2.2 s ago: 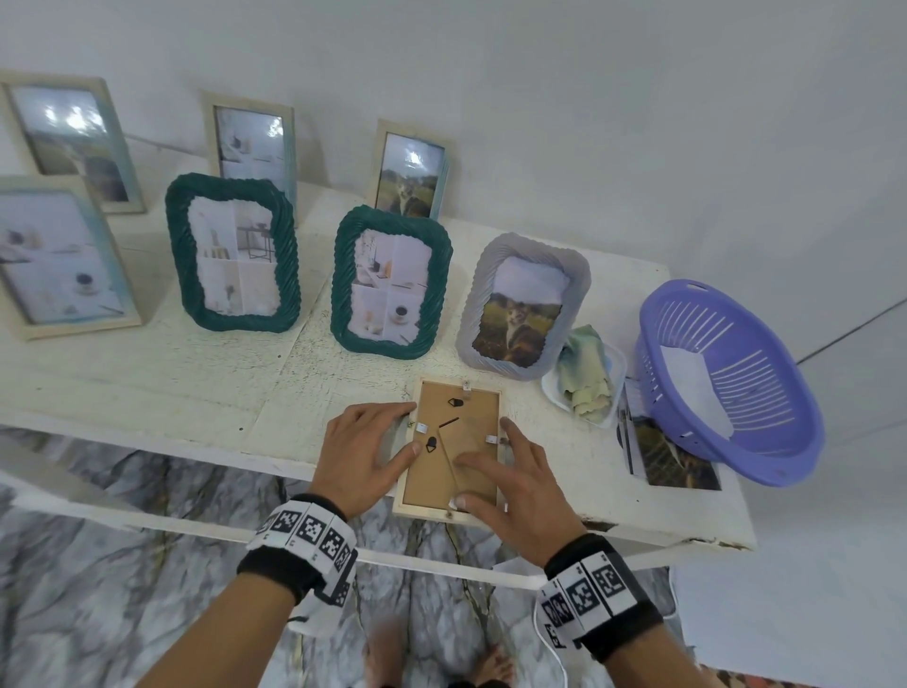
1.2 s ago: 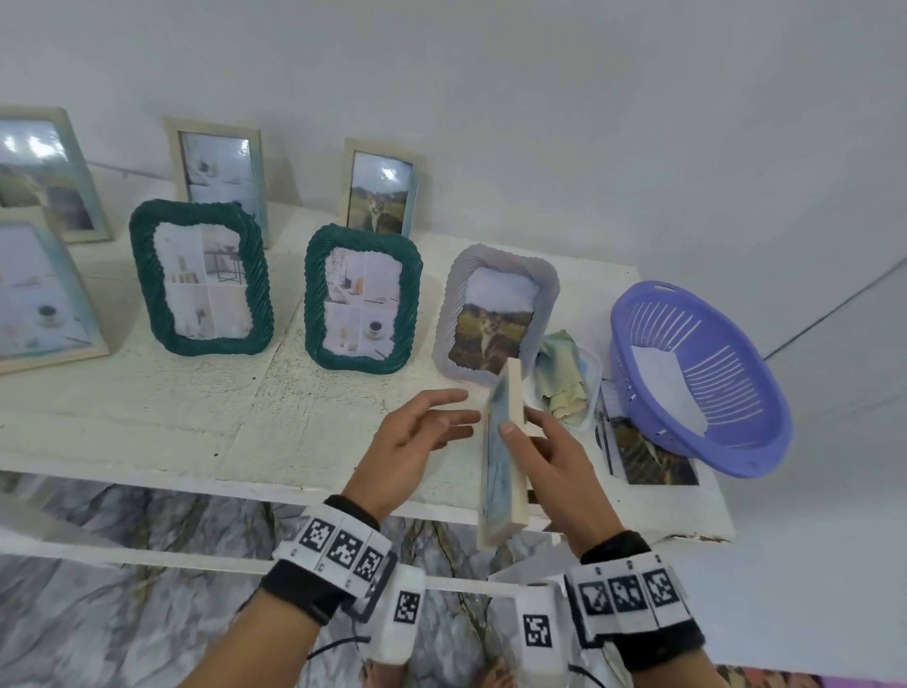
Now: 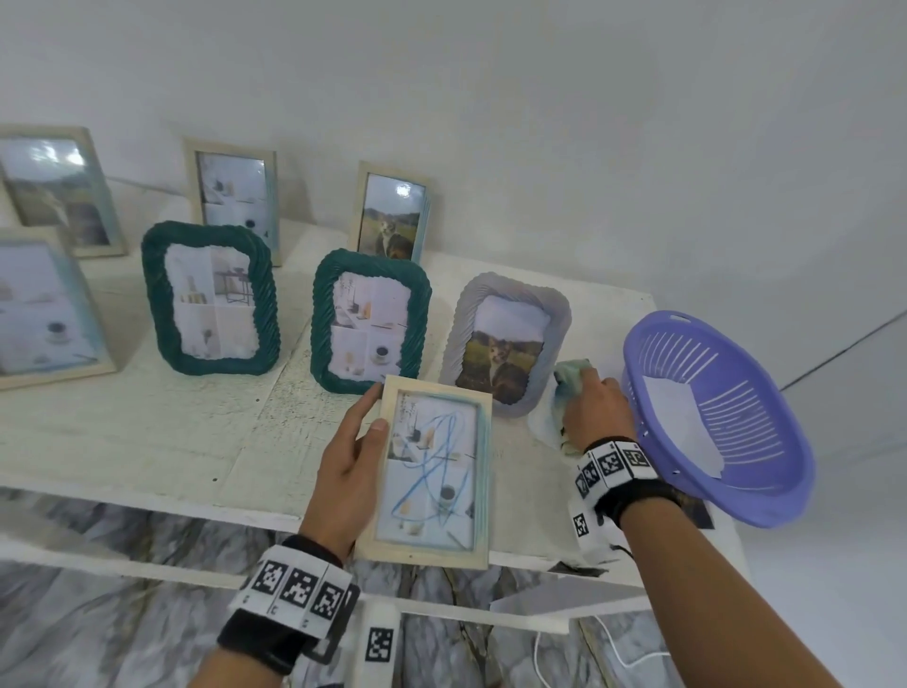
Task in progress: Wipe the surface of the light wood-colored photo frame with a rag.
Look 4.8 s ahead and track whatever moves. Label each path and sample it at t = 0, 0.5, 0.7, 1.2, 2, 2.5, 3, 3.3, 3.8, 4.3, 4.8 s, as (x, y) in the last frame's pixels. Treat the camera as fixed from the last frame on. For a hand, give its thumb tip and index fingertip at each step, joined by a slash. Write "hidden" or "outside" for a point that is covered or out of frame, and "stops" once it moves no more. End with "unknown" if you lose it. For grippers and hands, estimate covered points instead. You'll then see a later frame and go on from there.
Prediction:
light wood photo frame: (431, 471) (446, 474) (446, 478) (431, 482) (426, 472) (425, 473) (441, 470) (438, 472) (440, 468) (441, 471) (412, 441)
pale green rag: (568, 379) (477, 440) (469, 452) (427, 476) (382, 520) (428, 505) (459, 503) (415, 545) (397, 537) (395, 553) (411, 554)
left hand: (378, 422)/(384, 386) (404, 422)/(404, 379) (407, 427)/(408, 377) (387, 431)/(387, 380) (372, 431)/(373, 382) (375, 417)/(373, 370) (390, 413)/(388, 366) (379, 420)/(375, 374) (383, 413)/(383, 367) (382, 413)/(382, 368) (348, 395)/(335, 352)
right hand: (580, 400)/(586, 378) (475, 446)/(480, 418) (464, 440)/(470, 420) (431, 479)/(429, 445) (407, 526)/(391, 486) (457, 495)/(442, 464) (475, 472)/(470, 448) (440, 524)/(414, 498) (436, 543)/(405, 522) (436, 552)/(416, 547) (429, 508)/(437, 508)

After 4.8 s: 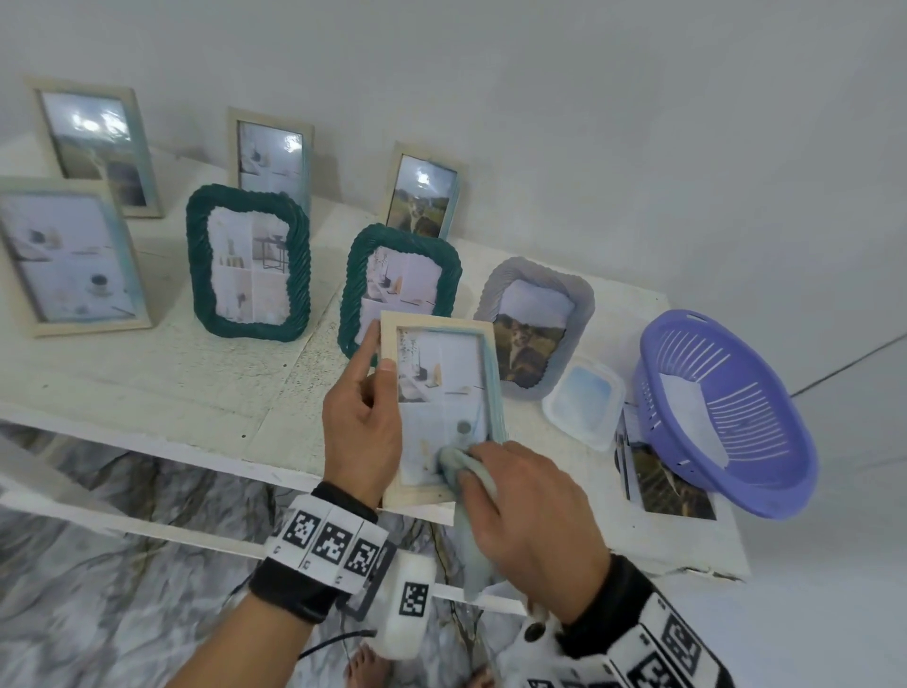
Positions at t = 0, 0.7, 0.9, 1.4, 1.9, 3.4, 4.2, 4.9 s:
light wood photo frame: (442, 409) (428, 401) (438, 408) (433, 402) (436, 407) (472, 421) (464, 426) (517, 407)
pale green rag: (465, 489) (454, 475) (461, 453) (455, 467) (466, 484) (634, 379) (585, 381) (595, 387)
left hand: (384, 360)/(374, 318) (369, 356)/(361, 313) (378, 362)/(371, 318) (371, 357)/(361, 310) (378, 356)/(373, 312) (412, 367)/(412, 323) (420, 363)/(421, 350) (555, 372)/(545, 368)
right hand: (461, 467)/(464, 471) (454, 473)/(441, 455) (467, 429)/(465, 425) (462, 459)/(452, 446) (483, 486)/(461, 473) (654, 377)/(648, 339) (586, 392)/(581, 378) (527, 422)/(533, 385)

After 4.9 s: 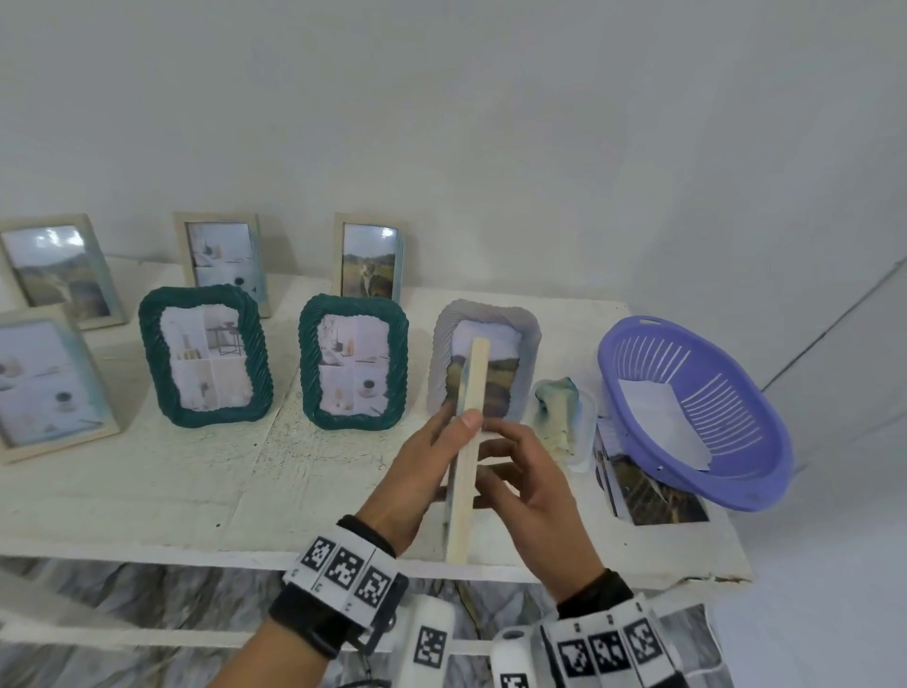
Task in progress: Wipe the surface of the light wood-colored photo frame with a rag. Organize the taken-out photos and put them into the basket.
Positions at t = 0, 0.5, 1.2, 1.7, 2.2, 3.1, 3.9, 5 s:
light wood photo frame: (466, 448) (517, 420) (582, 305) (517, 203) (494, 269) (498, 278) stops
stack of printed photos: (652, 492) (652, 492) (652, 492) (652, 492) (652, 492) (652, 492) (652, 492) (667, 529)
purple plastic basket: (694, 411) (694, 411) (694, 411) (694, 411) (694, 411) (694, 411) (709, 399) (726, 389)
left hand: (485, 410)/(491, 403) (540, 385)/(524, 377) (514, 184)/(560, 261) (498, 127)/(505, 185) (483, 219)/(485, 254) (511, 185)/(499, 187) (599, 417)/(603, 411) (653, 499)/(645, 444)
right hand: (475, 462)/(476, 424) (559, 424)/(545, 424) (641, 253)/(585, 276) (568, 186)/(552, 197) (535, 247)/(524, 250) (594, 257)/(586, 256) (748, 469)/(722, 453) (776, 433)/(751, 411)

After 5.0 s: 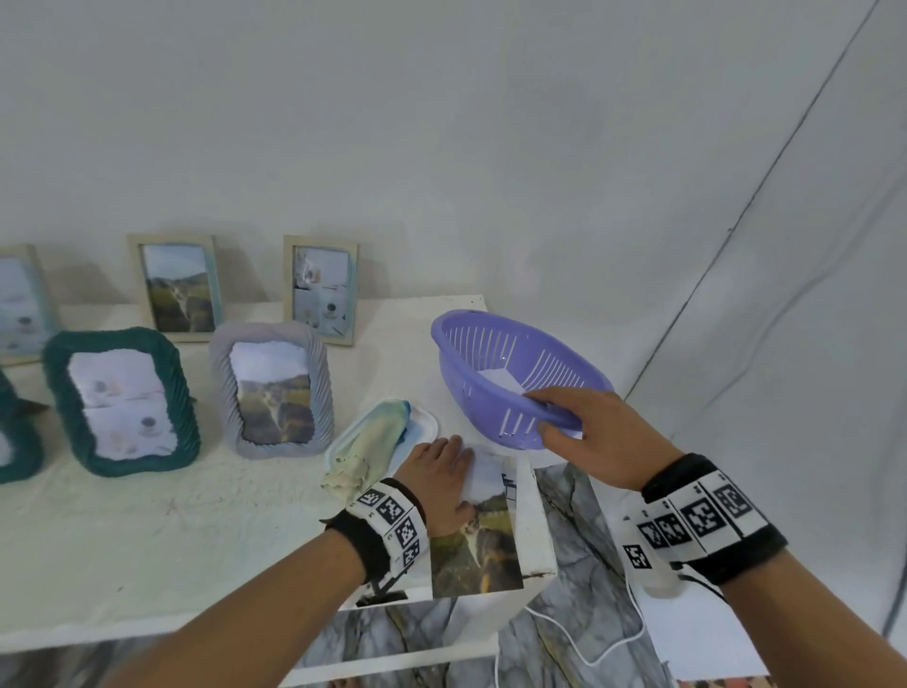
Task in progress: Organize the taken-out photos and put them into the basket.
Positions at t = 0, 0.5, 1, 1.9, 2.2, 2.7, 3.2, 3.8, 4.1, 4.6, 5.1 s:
stack of printed photos: (476, 532) (460, 579) (462, 595) (372, 548) (337, 512) (330, 523) (330, 514) (483, 399) (491, 389) (482, 404) (460, 391)
purple plastic basket: (522, 380) (502, 403) (500, 406) (500, 406) (500, 406) (500, 406) (500, 406) (500, 406) (499, 406) (497, 402) (491, 393)
left hand: (468, 502)/(468, 443) (456, 554)/(461, 486) (455, 569)/(457, 497) (330, 562)/(329, 518) (289, 528)/(293, 484) (302, 554)/(296, 506) (303, 528)/(305, 500) (409, 428)/(400, 410) (436, 422)/(421, 393) (431, 410)/(420, 380) (413, 392)/(408, 366)
right hand: (540, 424)/(523, 403) (504, 500)/(497, 477) (501, 603)/(504, 629) (399, 554)/(387, 533) (361, 529)/(352, 500) (352, 554)/(349, 520) (362, 536)/(357, 520) (525, 387)/(520, 385) (524, 362)/(531, 365) (514, 376)/(516, 375) (536, 348)/(542, 339)

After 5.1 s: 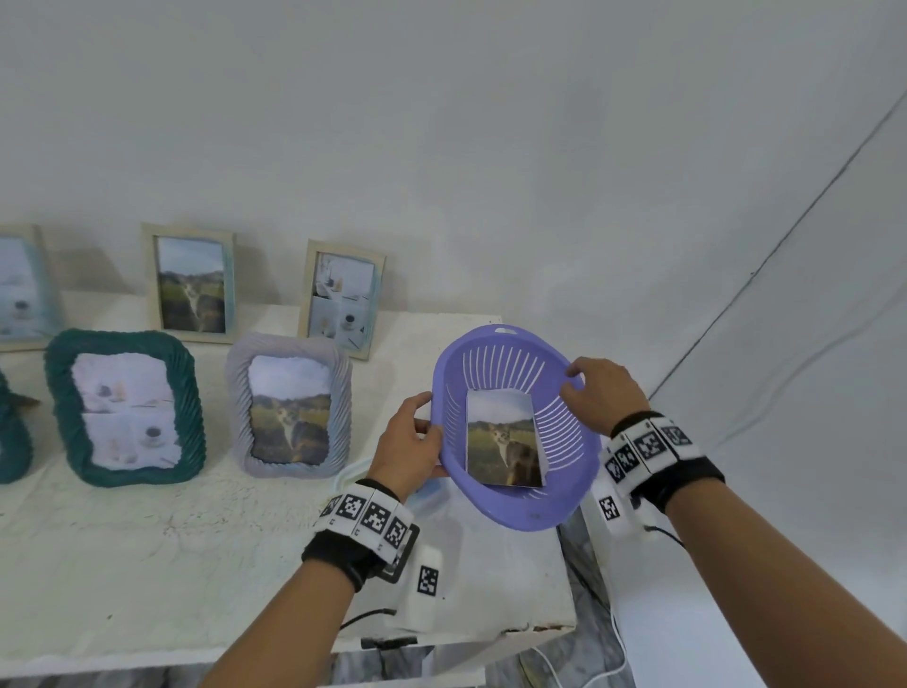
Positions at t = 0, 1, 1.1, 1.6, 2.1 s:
purple plastic basket: (516, 427) (506, 403) stops
small white plastic tray: (360, 479) (398, 496) (397, 495) (387, 471) (391, 453)
left hand: (437, 420)/(432, 391) (350, 514)/(356, 494) (356, 517)/(359, 496) (375, 508)/(382, 489) (371, 496)/(386, 475)
right hand: (566, 385)/(571, 374) (421, 550)/(407, 521) (420, 536)/(410, 513) (422, 523)/(426, 540) (428, 502)/(431, 475)

